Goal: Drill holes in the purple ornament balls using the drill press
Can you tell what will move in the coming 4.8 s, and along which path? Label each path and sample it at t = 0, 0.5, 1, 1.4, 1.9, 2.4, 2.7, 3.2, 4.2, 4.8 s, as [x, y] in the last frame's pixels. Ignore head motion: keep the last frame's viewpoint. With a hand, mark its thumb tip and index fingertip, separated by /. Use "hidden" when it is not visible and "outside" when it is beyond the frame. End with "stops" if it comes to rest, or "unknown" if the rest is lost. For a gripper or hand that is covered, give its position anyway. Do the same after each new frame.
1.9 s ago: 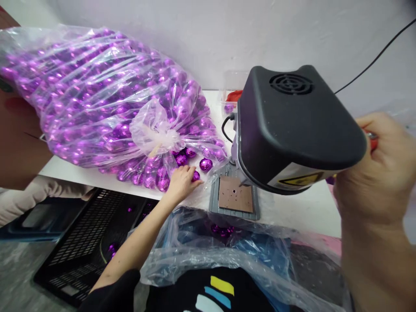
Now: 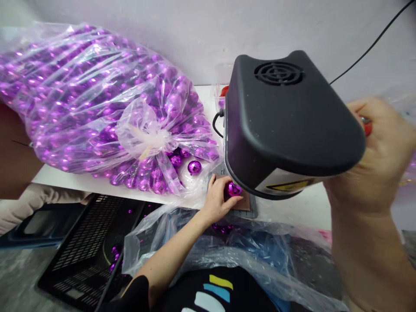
red-handled drill press lever: [367, 126] [372, 141] [325, 221] [314, 223] [307, 223] [344, 211] [370, 131] [366, 126] stops
purple ornament ball: [234, 188] [231, 190] [233, 189] [233, 189] [233, 188] [234, 188] [230, 203] hidden hidden hidden
purple ornament ball: [194, 167] [194, 167] [194, 167] [194, 167] [194, 167] [194, 167] [194, 167] [193, 170] [226, 185] [234, 189]
left hand: [241, 197]/[236, 181] [241, 198]/[235, 184] [241, 199]/[235, 182] [242, 199]/[236, 183] [241, 199]/[234, 181] [241, 197]/[236, 181] [236, 213]/[233, 190] [202, 175]/[201, 164] [230, 189]/[225, 177] [237, 196]/[235, 180]
right hand: [323, 111]/[317, 128] [331, 130]/[318, 136] [295, 210]/[296, 207] [292, 210]/[286, 204] [281, 210]/[276, 205] [315, 184]/[308, 175] [334, 111]/[316, 130] [321, 117]/[317, 127] [327, 106]/[316, 128] [323, 110]/[316, 126]

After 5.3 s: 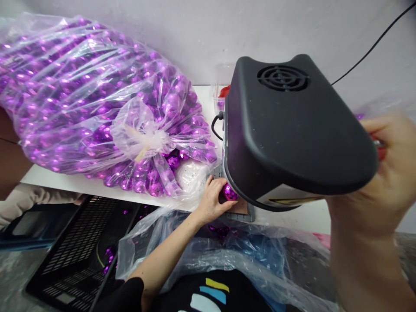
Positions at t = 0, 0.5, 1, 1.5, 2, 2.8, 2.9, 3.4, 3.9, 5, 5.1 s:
red-handled drill press lever: [380, 151] [340, 199] [312, 232] [306, 232] [327, 231] [368, 136] [369, 135] [370, 140] hidden [372, 137] [371, 137]
purple ornament ball: [230, 192] [231, 192] [230, 192] [230, 192] [231, 191] [212, 232] hidden hidden hidden hidden hidden
purple ornament ball: hidden hidden hidden hidden hidden hidden hidden hidden [197, 178] [229, 191] [228, 191]
left hand: [238, 202]/[232, 183] [239, 202]/[233, 184] [238, 203]/[232, 183] [238, 203]/[232, 183] [237, 200]/[233, 184] [217, 226]/[227, 204] [209, 190]/[217, 181] [208, 161]/[211, 155] [194, 182]/[198, 170] [232, 199]/[232, 184] [234, 200]/[232, 182]

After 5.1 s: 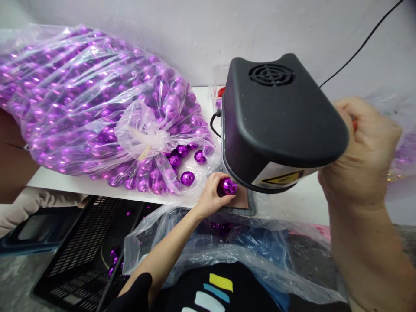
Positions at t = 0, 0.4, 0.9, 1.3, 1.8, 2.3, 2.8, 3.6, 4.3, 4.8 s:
red-handled drill press lever: [354, 124] [356, 124] [339, 196] [315, 217] [308, 219] [299, 217] [354, 173] [354, 129] [349, 124] hidden
purple ornament ball: [188, 179] [188, 179] [188, 179] [188, 179] [188, 179] [188, 179] [188, 179] [189, 177] [212, 187] [102, 221]
left hand: [234, 194]/[232, 178] [237, 196]/[234, 179] [238, 197]/[233, 181] [238, 197]/[234, 180] [237, 197]/[233, 179] [238, 196]/[233, 179] [236, 195]/[234, 180] [193, 178]/[189, 172] [215, 192]/[212, 178] [121, 204]/[109, 195]
right hand: [320, 106]/[311, 129] [319, 107]/[309, 128] [311, 188]/[305, 183] [292, 204]/[288, 202] [287, 206]/[283, 205] [273, 202]/[271, 201] [317, 164]/[309, 164] [309, 116]/[308, 125] [311, 109]/[307, 126] unknown

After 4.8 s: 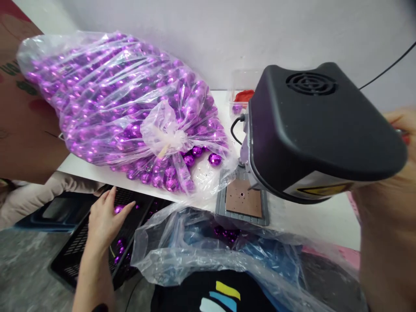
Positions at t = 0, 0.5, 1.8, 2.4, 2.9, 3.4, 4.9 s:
red-handled drill press lever: hidden hidden [399, 138] [405, 134] [413, 183] [343, 234] hidden
purple ornament ball: [214, 159] [215, 160] [243, 192] [245, 192] [243, 194] [240, 197] [245, 193]
left hand: [138, 197]/[127, 187] [215, 164]/[218, 153] [247, 201]/[245, 185] [253, 204]/[245, 184] [254, 202]/[246, 190] [251, 201]/[249, 191] [254, 203]/[247, 185]

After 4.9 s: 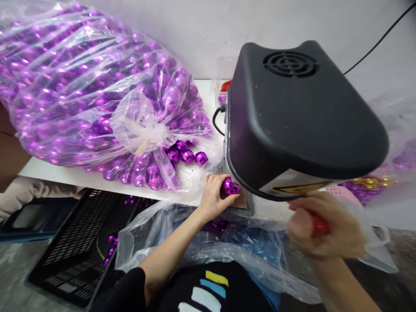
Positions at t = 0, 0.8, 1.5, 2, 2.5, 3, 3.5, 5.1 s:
red-handled drill press lever: hidden hidden [371, 127] [368, 126] [372, 126] [380, 172] [331, 222] hidden
purple ornament ball: [201, 159] [201, 159] [209, 181] [228, 186] stops
left hand: [239, 196]/[232, 179] [207, 182]/[211, 171] [205, 176]/[210, 173] [231, 194]/[230, 179] [235, 194]/[232, 180] [237, 196]/[231, 178] stops

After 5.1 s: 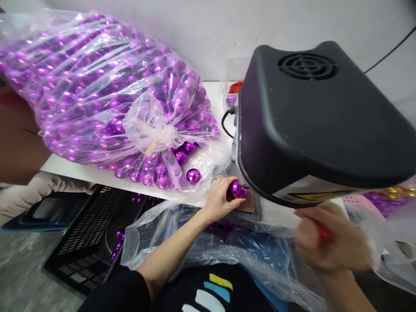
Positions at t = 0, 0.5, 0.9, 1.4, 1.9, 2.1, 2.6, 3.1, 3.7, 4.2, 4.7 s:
red-handled drill press lever: hidden hidden hidden [407, 131] [408, 134] [408, 131] [408, 129] [410, 130] outside [340, 235] [325, 231]
purple ornament ball: [237, 190] [225, 227] hidden hidden hidden hidden hidden hidden hidden hidden hidden
purple ornament ball: [193, 176] [193, 176] [195, 174] [214, 188] [232, 187] [228, 182] [234, 187] stops
left hand: [245, 199]/[240, 181] [222, 233]/[232, 209] [201, 179]/[201, 172] [212, 184]/[215, 176] [239, 193]/[234, 178] [233, 186]/[228, 174] [241, 192]/[236, 178] [245, 196]/[242, 182] stops

